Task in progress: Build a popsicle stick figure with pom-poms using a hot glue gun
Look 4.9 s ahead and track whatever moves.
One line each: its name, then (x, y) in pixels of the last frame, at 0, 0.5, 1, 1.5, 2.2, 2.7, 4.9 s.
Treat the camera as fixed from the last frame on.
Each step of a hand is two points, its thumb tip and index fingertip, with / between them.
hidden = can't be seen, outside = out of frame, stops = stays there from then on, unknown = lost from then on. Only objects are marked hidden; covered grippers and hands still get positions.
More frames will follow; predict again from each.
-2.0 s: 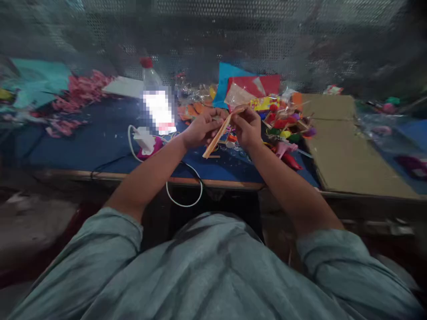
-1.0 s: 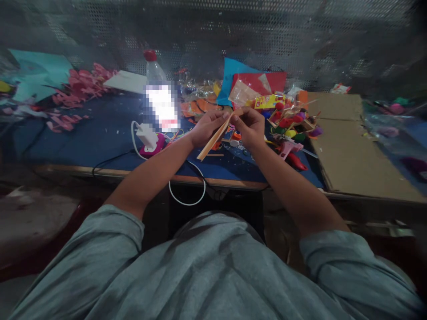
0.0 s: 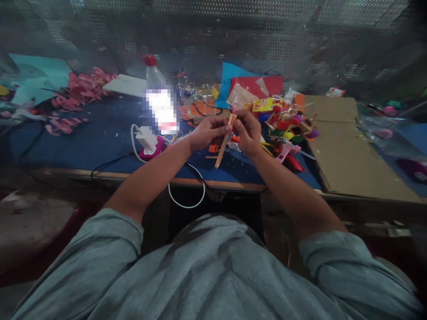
tan paper strip: (227, 133) (224, 139) (230, 130) (236, 118) (248, 119) (249, 119) (239, 124)
left hand: (236, 128)/(227, 133) (237, 123)/(232, 133) (238, 133)/(231, 140) (221, 110)/(215, 125) (217, 134)/(225, 124) (218, 126)/(222, 119) (225, 127)/(223, 127)
right hand: (236, 123)/(230, 120) (237, 120)/(232, 121) (248, 112)/(241, 117) (246, 110)/(242, 120) (251, 105)/(245, 112) (254, 102)/(246, 114) (235, 111)/(235, 122)

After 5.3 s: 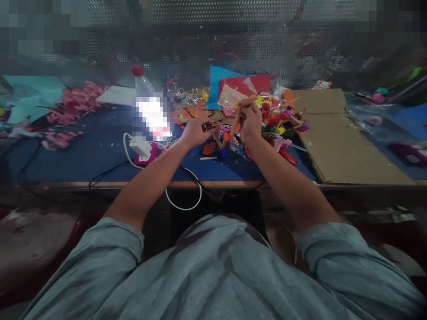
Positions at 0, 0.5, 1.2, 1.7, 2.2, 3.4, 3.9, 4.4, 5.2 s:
tan paper strip: (238, 114) (223, 120) (225, 112) (224, 114) (221, 118) (219, 124) (222, 127) (223, 126) (223, 119)
left hand: (213, 131)/(214, 128) (213, 134)/(211, 135) (211, 119)/(210, 118) (217, 125)/(215, 128) (211, 126)/(209, 126) (218, 147)/(208, 147) (216, 147)/(212, 145) (216, 143)/(210, 144) (209, 113)/(208, 118)
right hand: (241, 104)/(239, 106) (222, 114)/(226, 115) (230, 108)/(229, 111) (227, 110)/(227, 114) (221, 114)/(222, 116) (216, 125)/(222, 125) (218, 127)/(219, 128) (216, 128)/(218, 125) (225, 113)/(227, 114)

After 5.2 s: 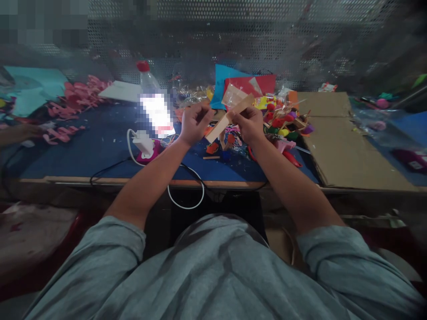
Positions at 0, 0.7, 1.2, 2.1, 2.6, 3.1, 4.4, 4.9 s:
tan paper strip: (228, 118) (224, 121) (226, 127) (237, 110) (233, 113) (237, 113) (239, 120) (240, 120)
left hand: (215, 111)/(212, 117) (224, 123)/(216, 128) (225, 127)/(217, 132) (200, 103)/(219, 111) (219, 112)/(216, 112) (220, 111)/(215, 118) (228, 117)/(221, 123) (225, 118)/(222, 122)
right hand: (230, 113)/(232, 114) (230, 118)/(227, 115) (226, 128)/(222, 117) (238, 105)/(241, 105) (230, 112)/(232, 113) (232, 110)/(232, 114) unknown

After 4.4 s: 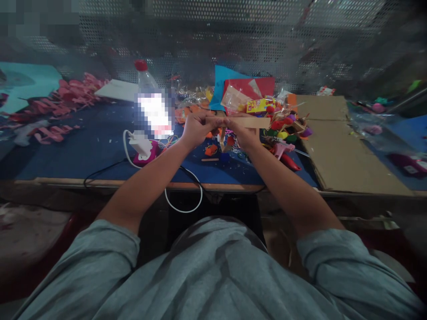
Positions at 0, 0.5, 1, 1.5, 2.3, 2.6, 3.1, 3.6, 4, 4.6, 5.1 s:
tan paper strip: (239, 122) (239, 122) (240, 122) (242, 123) (244, 120) (245, 119) (245, 119) (244, 119) (245, 119) (248, 121) (249, 120)

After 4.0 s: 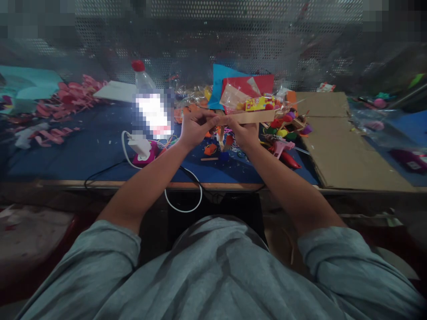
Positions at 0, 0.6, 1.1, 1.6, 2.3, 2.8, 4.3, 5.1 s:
tan paper strip: (244, 117) (246, 119) (247, 119) (248, 118) (247, 118) (247, 117) (240, 98) (245, 96)
left hand: (220, 118)/(218, 118) (223, 121)/(219, 121) (223, 120)/(219, 119) (223, 123)/(219, 124) (225, 121)/(215, 130) (225, 123)/(212, 131) (222, 122)/(216, 129) (225, 125)/(215, 132)
right hand: (226, 116)/(226, 119) (224, 119)/(222, 121) (224, 117)/(221, 122) (225, 115)/(223, 121) (225, 116)/(224, 120) (226, 116)/(224, 119) (225, 118)/(223, 122) (222, 121)/(227, 128)

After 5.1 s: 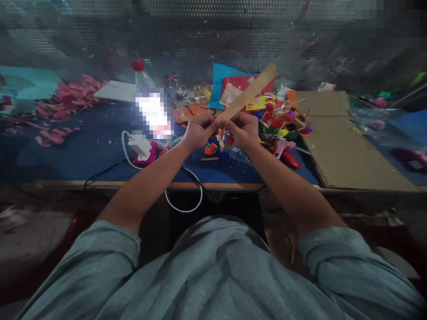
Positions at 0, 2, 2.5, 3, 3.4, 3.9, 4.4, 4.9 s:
tan paper strip: (245, 96) (232, 103) (228, 104) (230, 103) (229, 105) (232, 110) (231, 113) (230, 106)

